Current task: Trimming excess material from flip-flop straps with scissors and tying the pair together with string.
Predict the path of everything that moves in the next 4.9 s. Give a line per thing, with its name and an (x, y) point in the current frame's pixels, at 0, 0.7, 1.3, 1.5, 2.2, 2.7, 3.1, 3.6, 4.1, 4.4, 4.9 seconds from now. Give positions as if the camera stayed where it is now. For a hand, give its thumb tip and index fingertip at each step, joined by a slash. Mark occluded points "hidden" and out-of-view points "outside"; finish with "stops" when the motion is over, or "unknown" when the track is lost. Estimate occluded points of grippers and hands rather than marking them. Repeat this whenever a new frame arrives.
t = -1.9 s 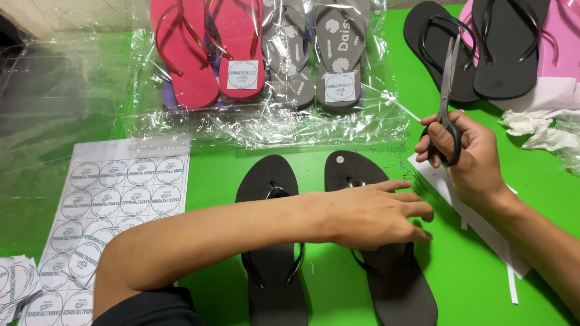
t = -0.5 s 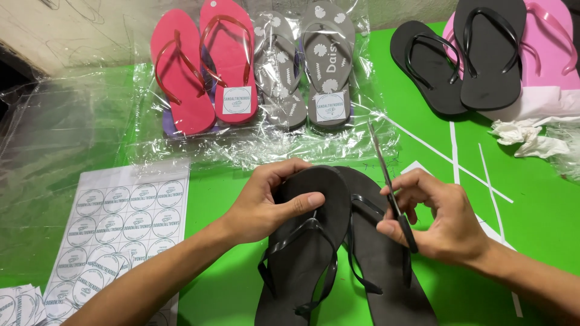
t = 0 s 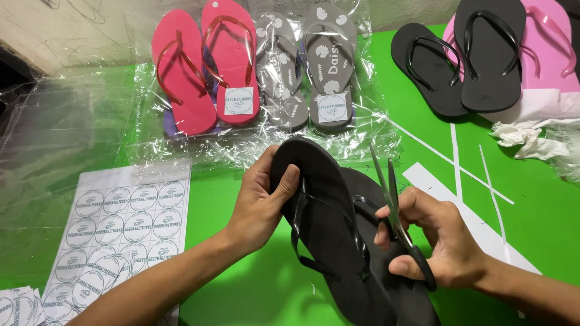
black-handled scissors: (396, 220) (394, 243) (401, 217) (383, 222) (416, 154) (390, 206) (390, 219) (396, 207) (389, 207) (388, 209) (387, 216)
black flip-flop: (331, 231) (344, 249) (341, 249) (356, 262) (354, 279) (330, 222) (327, 220) (306, 245) (314, 252) stops
left hand: (297, 169)/(303, 165) (339, 250)/(311, 180) (328, 217)/(321, 189) (347, 244)/(340, 208) (355, 256)/(354, 224) (299, 181)/(300, 167) (300, 181)/(291, 158) (298, 201)/(312, 181) (322, 218)/(320, 195) (321, 218)/(317, 195) (321, 224)/(320, 201)
right hand: (394, 266)/(385, 218) (366, 268)/(382, 230) (373, 247)/(385, 206) (360, 249)/(379, 205) (384, 171)/(412, 145) (373, 242)/(384, 207) (374, 265)/(379, 224) (381, 247)/(381, 212) (379, 231)/(385, 203) (382, 231)/(418, 217) (384, 258)/(397, 211)

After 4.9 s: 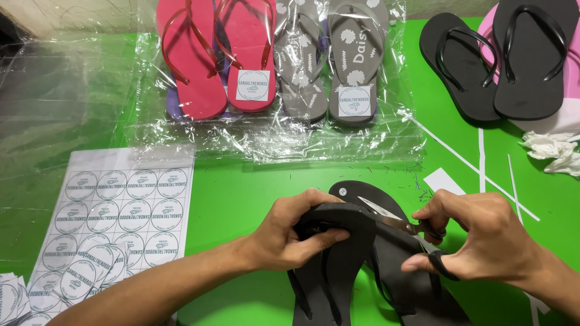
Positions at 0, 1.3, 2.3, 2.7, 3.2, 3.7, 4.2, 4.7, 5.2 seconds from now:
black-handled scissors: (411, 228) (417, 227) stops
black flip-flop: (330, 264) (327, 267) (326, 266) (325, 266) (323, 267) (324, 267) (326, 273) (290, 262) (288, 263)
left hand: (343, 235)/(344, 210) (342, 237)/(341, 215) (342, 234)/(339, 213) (343, 235)/(342, 214) (343, 237)/(342, 216) (343, 237)/(342, 214) (356, 245)/(341, 215) (336, 231)/(338, 215) (337, 232)/(339, 220)
right hand: (405, 273)/(423, 224) (418, 275)/(435, 232) (417, 275)/(437, 230) (418, 269)/(436, 225) (424, 273)/(438, 224) (419, 259)/(443, 223) (416, 268)/(424, 221) (430, 248)/(446, 215) (430, 251)/(443, 215)

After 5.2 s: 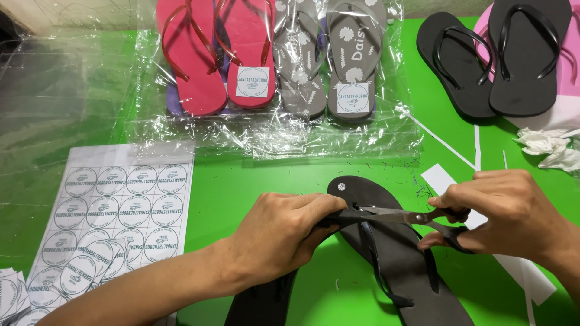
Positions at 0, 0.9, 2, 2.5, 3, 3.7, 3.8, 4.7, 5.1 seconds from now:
black-handled scissors: (417, 217) (416, 223) (424, 220) (421, 222) (427, 213) (468, 181) (453, 189) (437, 249) (433, 231)
black flip-flop: (288, 254) (287, 255) (285, 255) (284, 255) (286, 254) (339, 220) (331, 215) (328, 245) (328, 239)
left hand: (336, 223)/(339, 211) (334, 227)/(340, 213) (338, 230)/(343, 216) (340, 231)/(342, 216) (343, 232)/(343, 214) (346, 235)/(345, 211) (337, 208)/(329, 201) (297, 244)/(349, 241) (296, 244)/(365, 228)
right hand: (427, 243)/(440, 207) (428, 263)/(437, 218) (431, 247)/(445, 212) (431, 259)/(443, 216) (431, 253)/(440, 210) (427, 213)/(433, 198) (419, 217)/(427, 208) (425, 285)/(411, 267) (427, 272)/(416, 258)

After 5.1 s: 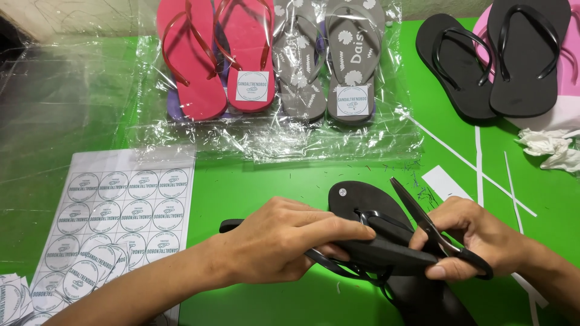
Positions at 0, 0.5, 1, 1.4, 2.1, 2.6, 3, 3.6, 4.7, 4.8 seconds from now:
black-handled scissors: (433, 234) (432, 232) (423, 235) (420, 236) (420, 235) (417, 240) (415, 238) (413, 243) stops
black flip-flop: (328, 243) (324, 237) (301, 229) (280, 225) (277, 226) (277, 227) (279, 227) stops
left hand: (296, 248)/(364, 232) (297, 244)/(346, 222) (348, 229)/(298, 222) (352, 239)/(288, 228) (352, 242)/(284, 237) (354, 242)/(285, 237) (353, 243)/(283, 238) (351, 249)/(287, 244) (352, 254)/(287, 249) (351, 255)/(288, 248)
right hand: (428, 276)/(417, 261) (421, 271)/(416, 259) (417, 278)/(426, 233) (423, 287)/(447, 238) (423, 270)/(438, 229) (423, 278)/(437, 237) (422, 272)/(442, 238) (419, 280)/(434, 238) (420, 291)/(438, 242) (418, 293)/(432, 244)

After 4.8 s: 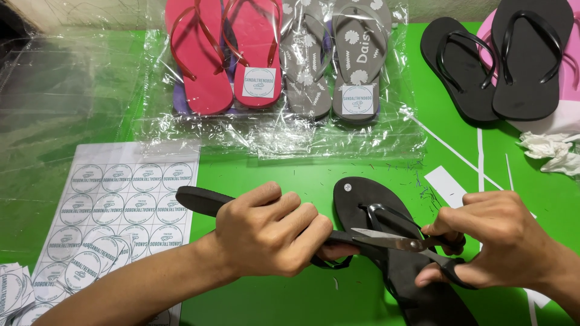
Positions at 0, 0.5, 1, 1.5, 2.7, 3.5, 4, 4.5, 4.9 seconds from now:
black-handled scissors: (413, 245) (409, 245) (409, 246) (413, 247) (472, 209) (408, 232) (410, 216) (393, 235) (392, 227)
black flip-flop: (286, 225) (285, 227) (285, 226) (285, 225) (319, 158) (316, 189) (314, 213) (336, 219) (340, 220)
left hand: (357, 249)/(294, 241) (359, 249)/(296, 246) (359, 251)/(293, 247) (359, 253)/(292, 246) (305, 156)/(206, 83) (306, 170)/(274, 131) (291, 170)/(288, 130) (325, 196)/(322, 160) (325, 202)/(320, 175)
right hand: (419, 290)/(434, 242) (414, 273)/(436, 241) (413, 277)/(434, 244) (420, 291)/(432, 245) (405, 211)/(435, 197) (386, 273)/(389, 222) (391, 254)/(395, 216) (386, 257)/(395, 237) (382, 252)/(399, 236)

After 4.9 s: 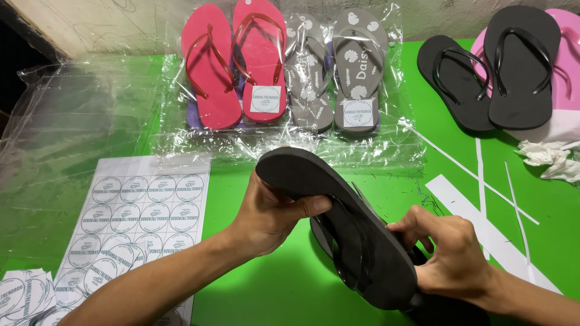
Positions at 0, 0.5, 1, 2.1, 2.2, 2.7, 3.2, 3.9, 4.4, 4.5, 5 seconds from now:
black flip-flop: (343, 222) (344, 220) (343, 224) (350, 230) (350, 230) (350, 231) (355, 232) (358, 236) (358, 235) (360, 235) (364, 240)
left hand: (328, 205)/(323, 181) (329, 199)/(328, 178) (331, 202)/(312, 189) (332, 216)/(305, 200) (332, 217)/(305, 198) (332, 216)/(303, 199) (333, 218)/(312, 199) (336, 220)/(321, 203) (337, 218)/(329, 201) (338, 219)/(330, 202) (341, 225)/(336, 206)
right hand: (385, 256)/(401, 241) (395, 251)/(406, 240) (387, 254)/(409, 240) (395, 250)/(423, 249) (392, 254)/(424, 250) (396, 247)/(413, 241) (401, 250)/(410, 234) (393, 244)/(421, 242) (396, 238)/(419, 234) (395, 249)/(414, 231) (395, 249)/(420, 241)

